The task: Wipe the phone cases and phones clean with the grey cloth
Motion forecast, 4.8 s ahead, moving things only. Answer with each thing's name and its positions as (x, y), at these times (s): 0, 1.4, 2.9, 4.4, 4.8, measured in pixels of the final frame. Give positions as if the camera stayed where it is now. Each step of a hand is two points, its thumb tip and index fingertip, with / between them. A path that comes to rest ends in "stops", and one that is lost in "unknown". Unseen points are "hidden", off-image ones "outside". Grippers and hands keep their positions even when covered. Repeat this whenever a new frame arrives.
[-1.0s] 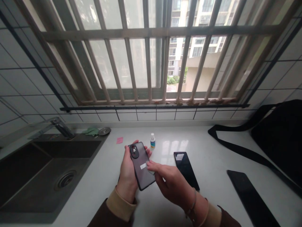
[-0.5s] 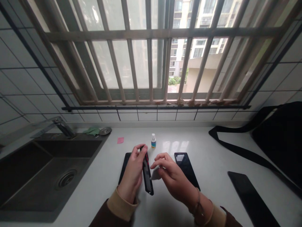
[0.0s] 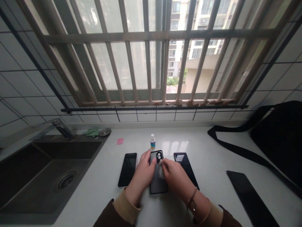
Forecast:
grey cloth: (161, 163) (161, 160) (180, 151) (157, 157) (154, 172)
grey-backed phone with barcode sticker: (186, 169) (186, 169) (186, 173) (161, 163) (156, 160)
right hand: (163, 164)/(159, 169) (165, 154)/(162, 152) (181, 147)/(180, 150) (164, 165)/(154, 156) (162, 183)/(148, 173)

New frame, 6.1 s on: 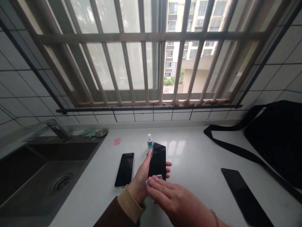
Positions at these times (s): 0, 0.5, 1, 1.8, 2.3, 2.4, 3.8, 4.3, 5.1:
grey cloth: (153, 181) (170, 145) (157, 184) (172, 149) (170, 148) (170, 147) (155, 165) (156, 171) (167, 152)
grey-backed phone with barcode sticker: (158, 164) (163, 171) (158, 163) (165, 178) (164, 174) (163, 172) (136, 157) (133, 153) (164, 178)
left hand: (152, 151)/(168, 164) (160, 156)/(174, 165) (155, 155)/(166, 160) (164, 162)/(175, 175) (162, 161)/(173, 170) (160, 159)/(170, 166) (132, 156)/(133, 148) (134, 155)/(129, 143) (163, 157)/(173, 172)
right hand: (160, 198)/(145, 189) (178, 150)/(170, 143) (171, 191)/(154, 184) (173, 146)/(165, 147) (173, 147)/(167, 147) (173, 147)/(166, 147) (155, 162)/(149, 161) (158, 167)/(153, 170) (171, 154)/(164, 149)

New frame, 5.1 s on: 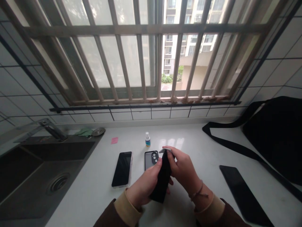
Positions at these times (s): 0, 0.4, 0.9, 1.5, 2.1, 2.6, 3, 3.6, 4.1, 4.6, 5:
grey cloth: (165, 151) (162, 154) (168, 150) (162, 149) (155, 162) (173, 144) (154, 155) (145, 187) (156, 153) (153, 189) (170, 147)
grey-backed phone with barcode sticker: (161, 177) (159, 181) (157, 170) (161, 178) (138, 158) (152, 172) (156, 179) (144, 165) (152, 173) (140, 162) (142, 164)
left hand: (161, 156)/(171, 171) (155, 154)/(170, 168) (154, 151)/(168, 158) (162, 156)/(165, 157) (130, 146)/(136, 144) (142, 148)/(157, 153) (152, 150)/(162, 152) (133, 146)/(142, 144) (144, 146)/(156, 148) (125, 148)/(137, 145) (129, 147)/(140, 145)
right hand: (168, 152)/(162, 148) (166, 158)/(157, 155) (169, 151)/(163, 149) (167, 156)/(160, 149) (158, 160)/(151, 157) (174, 148)/(170, 142) (160, 163)/(150, 153) (153, 190)/(140, 193) (164, 159)/(155, 151) (157, 181)/(150, 186) (171, 142)/(167, 145)

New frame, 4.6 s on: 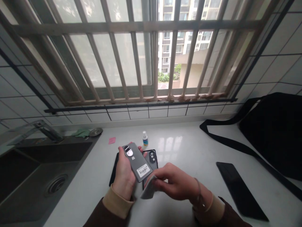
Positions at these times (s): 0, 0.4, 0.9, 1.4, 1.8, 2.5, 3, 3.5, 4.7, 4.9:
grey cloth: (149, 188) (167, 146) (161, 143) stops
grey-backed phone with barcode sticker: (137, 161) (139, 163) (140, 164) (145, 165) (153, 167) (162, 162) (159, 164) (159, 164) (159, 166) (159, 169)
left hand: (122, 148)/(134, 145) (126, 147)/(136, 145) (128, 146)/(138, 146) (135, 144)/(140, 146) (148, 149)/(146, 148) (144, 162)/(146, 160) (149, 159)/(147, 152) (154, 156)/(150, 148) (154, 154)/(156, 149) (156, 156)/(158, 150)
right hand: (153, 180)/(146, 185) (168, 140)/(164, 144) (160, 137)/(162, 139) (150, 152)/(144, 155) (148, 155)/(143, 158) (160, 152)/(161, 151) (159, 155)/(161, 150) (158, 154)/(160, 148) (164, 146)/(162, 150) (164, 145)/(161, 156)

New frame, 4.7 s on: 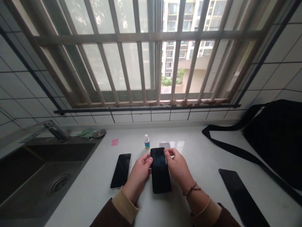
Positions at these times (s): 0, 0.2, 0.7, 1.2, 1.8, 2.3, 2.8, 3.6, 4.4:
grey-backed phone with barcode sticker: (160, 170) (160, 173) (161, 174) (146, 155) (145, 153) (155, 167) (157, 173) stops
black phone in clear case: (121, 170) (121, 170) (121, 170) (121, 170) (121, 170) (121, 170) (121, 170) (127, 167) (151, 172)
left hand: (156, 157)/(157, 152) (157, 159)/(159, 154) (158, 157)/(161, 160) (137, 148)/(137, 149) (136, 148)/(136, 148) (150, 152)/(150, 155) (149, 157)/(148, 153) (133, 163)/(126, 160) (161, 167)/(155, 152)
right hand: (166, 149)/(163, 154) (166, 148)/(162, 159) (166, 148)/(161, 158) (161, 151)/(158, 168) (148, 173)/(153, 161) (160, 153)/(158, 153) (160, 157)/(158, 155) (162, 159)/(162, 155) (161, 151)/(160, 165)

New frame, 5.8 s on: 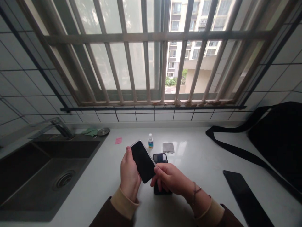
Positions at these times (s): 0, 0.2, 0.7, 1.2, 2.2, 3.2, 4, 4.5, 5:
black phone in clear case: (143, 161) (143, 162) (141, 159) (145, 158) (141, 167) (143, 175) stops
left hand: (130, 146)/(137, 148) (131, 147)/(137, 149) (126, 149)/(133, 147) (132, 149)/(138, 147) (146, 163)/(135, 149) (148, 169)/(141, 161) (149, 167)/(141, 159) (148, 160)/(138, 155) (133, 148)/(132, 153)
right hand: (153, 166)/(155, 178) (152, 169)/(154, 183) (153, 164)/(154, 173) (148, 178)/(151, 165) (172, 143)/(170, 144) (162, 148)/(165, 144) unknown

